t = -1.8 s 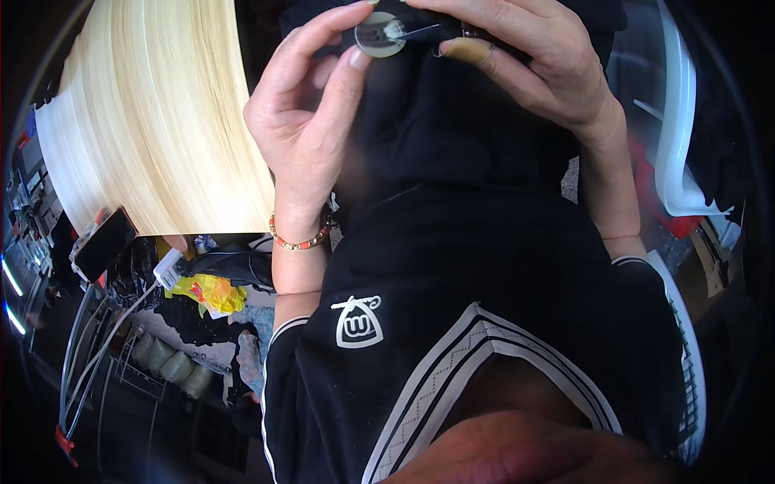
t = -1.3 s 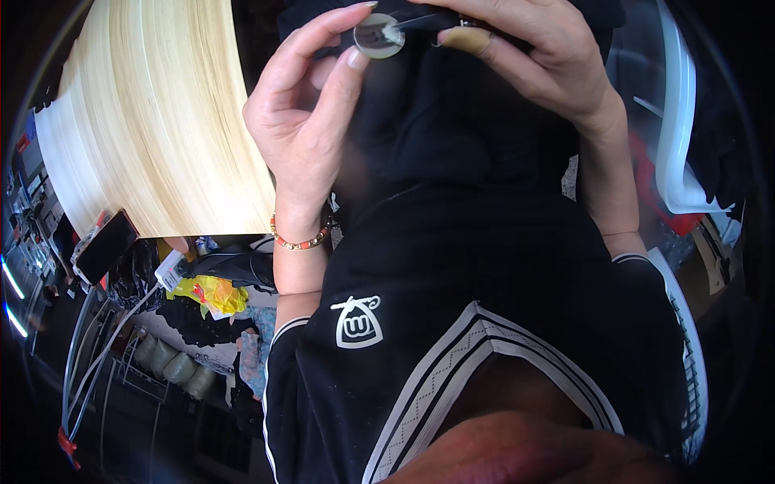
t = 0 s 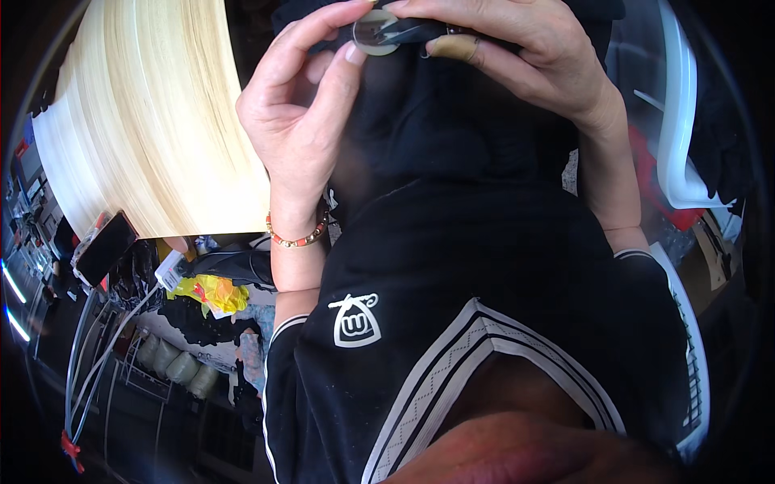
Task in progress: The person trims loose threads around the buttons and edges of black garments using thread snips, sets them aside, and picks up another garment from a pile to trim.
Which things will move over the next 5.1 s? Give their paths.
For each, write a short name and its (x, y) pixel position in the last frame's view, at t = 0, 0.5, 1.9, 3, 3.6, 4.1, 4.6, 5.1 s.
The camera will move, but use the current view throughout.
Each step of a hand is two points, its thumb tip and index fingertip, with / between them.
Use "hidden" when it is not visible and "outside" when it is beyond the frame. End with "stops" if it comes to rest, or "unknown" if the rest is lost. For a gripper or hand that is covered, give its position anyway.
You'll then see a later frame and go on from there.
black garment with buttons: (442, 106) (441, 104) (430, 90) (439, 86) (442, 89) (441, 94) stops
dark metal thread snips: (443, 29) (418, 8) (430, 18) (436, 8) (444, 14) (445, 15) (440, 17) (429, 17)
left hand: (342, 47)/(331, 4) (331, 46)/(321, 16) (337, 25)/(337, 14) (327, 13)/(343, 3) (334, 20)/(342, 12) (340, 21)/(347, 13) (339, 21)/(352, 10) (346, 19)/(354, 7)
right hand: (432, 50)/(401, 3) (408, 29)/outside (417, 32)/outside (422, 24)/outside (423, 33)/outside (423, 27)/outside (423, 37)/outside (421, 34)/outside

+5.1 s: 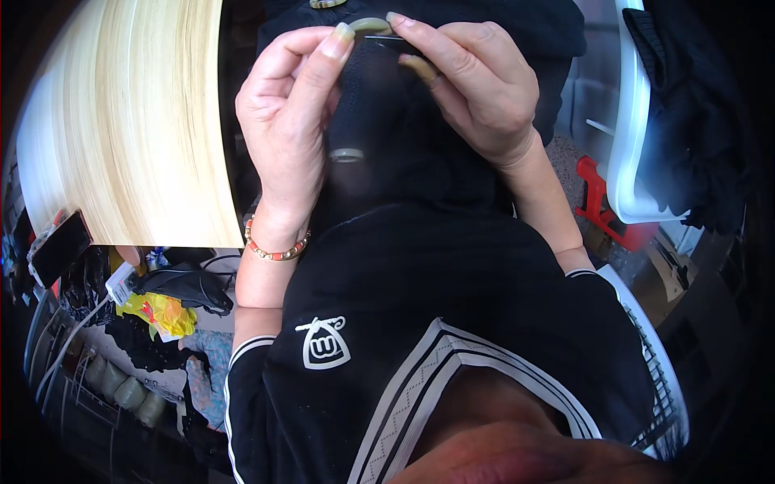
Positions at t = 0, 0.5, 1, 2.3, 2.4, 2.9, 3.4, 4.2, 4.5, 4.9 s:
black garment with buttons: (412, 121) (420, 115) (421, 118) (394, 66) (395, 109) (413, 104) (418, 95) (413, 100) stops
dark metal thread snips: (409, 46) (451, 30) (464, 36) (442, 202) (474, 80) outside (468, 4) (434, 27) (430, 27) (426, 28)
left hand: (339, 37)/(346, 28) (327, 34)/(337, 29) (300, 29)/(313, 17) (295, 20)/outside (309, 47)/outside (337, 47)/outside (332, 38)/(329, 0) (329, 43)/outside (335, 43)/outside (340, 48)/outside
right hand: (398, 62)/(398, 24) (402, 32)/outside (386, 12)/(372, 8) (405, 195)/(379, 155) (404, 88)/(391, 42) (389, 0)/outside (413, 6)/outside (410, 39)/outside (405, 36)/outside (407, 37)/outside

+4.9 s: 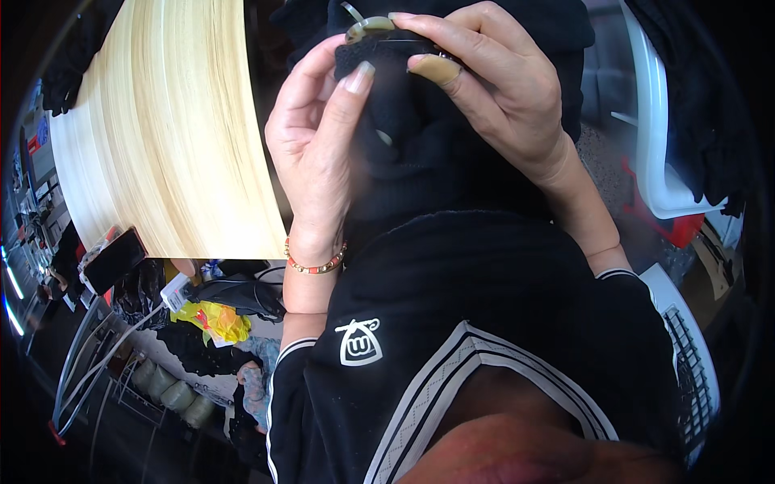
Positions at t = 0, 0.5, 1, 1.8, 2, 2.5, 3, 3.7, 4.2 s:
black garment with buttons: (434, 121) (434, 123) (438, 134) (428, 133) (423, 145) (435, 146) (433, 146) (435, 136) (434, 146)
dark metal thread snips: (430, 47) (424, 48) (431, 38) (446, 60) (451, 67) (419, 75) (413, 74) (447, 45) (443, 71)
left hand: (357, 76)/(341, 31) (358, 80)/(345, 33) (357, 92)/(334, 16) (312, 135)/(323, 73) (322, 109)/(325, 63) (347, 99)/(337, 56) (347, 103)/(329, 54) (369, 99)/(340, 45) (339, 89)/(311, 42)
right hand: (415, 58)/(405, 6) (413, 62)/(398, 18) (367, 53)/(380, 45) outside (383, 76)/(339, 20) (386, 68)/(360, 41) (376, 72)/(352, 28) (386, 65)/(377, 36) (425, 87)/(408, 29)

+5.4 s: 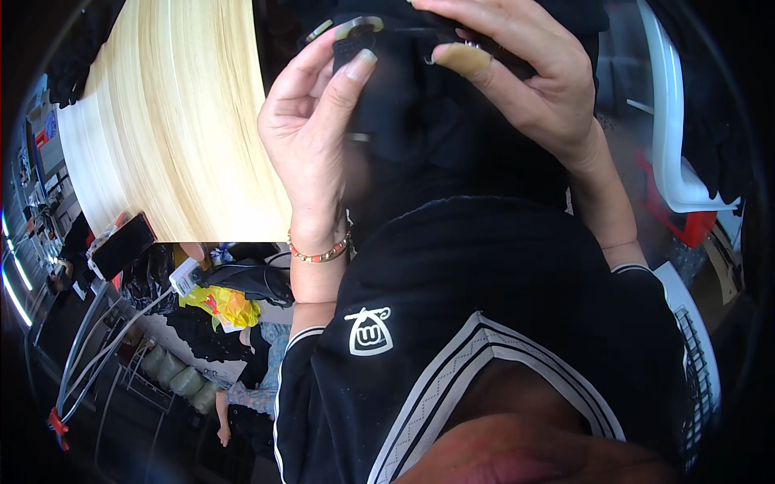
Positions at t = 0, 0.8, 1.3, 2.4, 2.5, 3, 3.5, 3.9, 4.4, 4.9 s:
black garment with buttons: (442, 115) (443, 120) (445, 126) (455, 127) (456, 128) (467, 122) (448, 106) (446, 116) (446, 120) (450, 122)
dark metal thread snips: (458, 34) (472, 24) (461, 28) (477, 36) (479, 39) (477, 22) (492, 2) (436, 55) (431, 51) (430, 51)
left hand: (363, 69)/(336, 26) (359, 58)/(349, 24) (344, 52)/(344, 19) (375, 72)/(376, 46) (379, 70)/(380, 47) (391, 59)/(380, 14) (347, 60)/(328, 22) (347, 59)/(324, 19) (363, 66)/(333, 21) (373, 70)/(342, 24)
right hand: (439, 53)/outside (413, 58)/outside (396, 67)/(402, 28) (417, 55)/(424, 56) (422, 58)/(428, 59) (414, 31)/(424, 37) (448, 24)/outside (442, 78)/(412, 32) (438, 71)/(418, 23) (434, 71)/(414, 25)

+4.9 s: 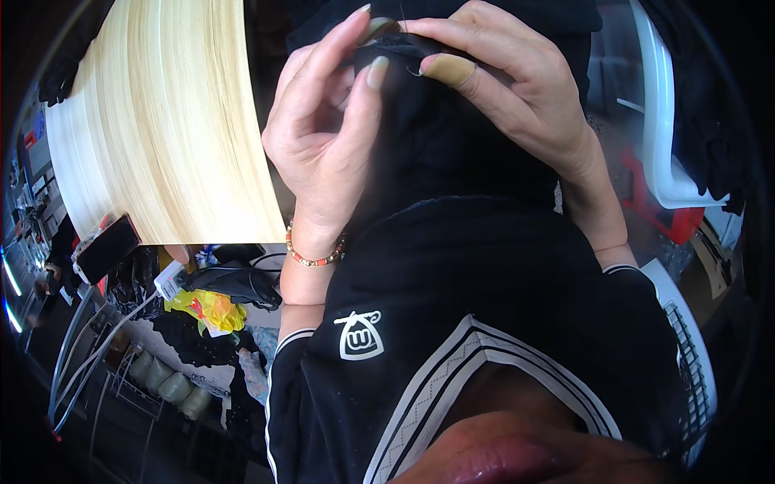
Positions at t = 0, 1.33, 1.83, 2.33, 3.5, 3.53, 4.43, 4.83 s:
black garment with buttons: (442, 119) (438, 113) (433, 108) (431, 93) (445, 90) (446, 89) (451, 96) (449, 97)
dark metal thread snips: (424, 46) hidden (454, 18) (421, 18) outside outside (465, 1) (496, 12)
left hand: (364, 65)/(335, 18) (309, 62)/(305, 16) (336, 70)/(298, 7) (351, 58)/outside (352, 41)/outside (362, 41)/outside (404, 44)/outside (391, 40)/outside
right hand: (427, 66)/(408, 20) outside (385, 41)/outside (415, 27)/outside outside outside (403, 14)/(403, 12) (434, 29)/(433, 22)

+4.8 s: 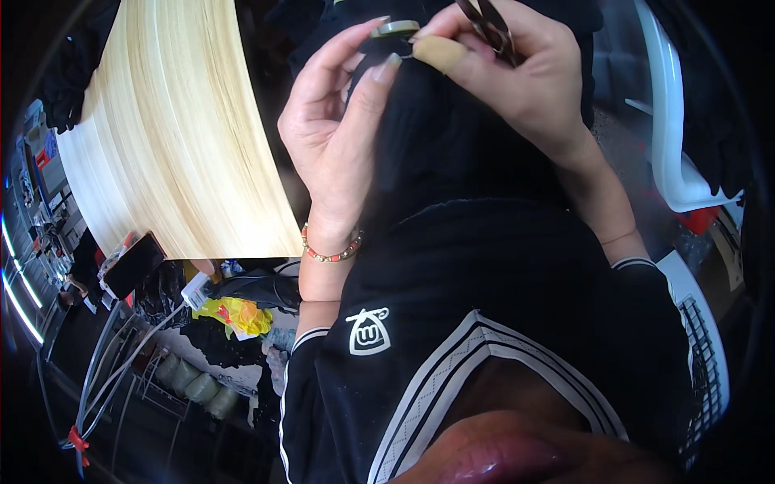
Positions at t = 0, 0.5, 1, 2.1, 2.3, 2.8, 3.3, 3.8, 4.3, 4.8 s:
black garment with buttons: (448, 121) (437, 115) (447, 119) (438, 123) (433, 123) (427, 130) (443, 127) (446, 123) (452, 129) (450, 134)
dark metal thread snips: (489, 27) (464, 52) (438, 45) hidden hidden (488, 42) (465, 51) (477, 37) (446, 54) (445, 60)
left hand: (386, 66)/(361, 20) (360, 67)/(340, 22) (371, 70)/(351, 25) (301, 67)/(306, 26) (291, 104)/(290, 53) (331, 102)/(301, 41) (359, 88)/(334, 35) (373, 84)/(353, 34) (387, 85)/(357, 31) (393, 91)/(363, 34)
right hand: (427, 52)/(425, 44) (443, 81)/(427, 20) (439, 75)/(412, 24) (393, 12)/(377, 11) (395, 3)/(378, 2) (415, 64)/(399, 7) (404, 61)/(383, 37) (447, 52)/outside (444, 69)/(433, 19) (439, 75)/(428, 29)

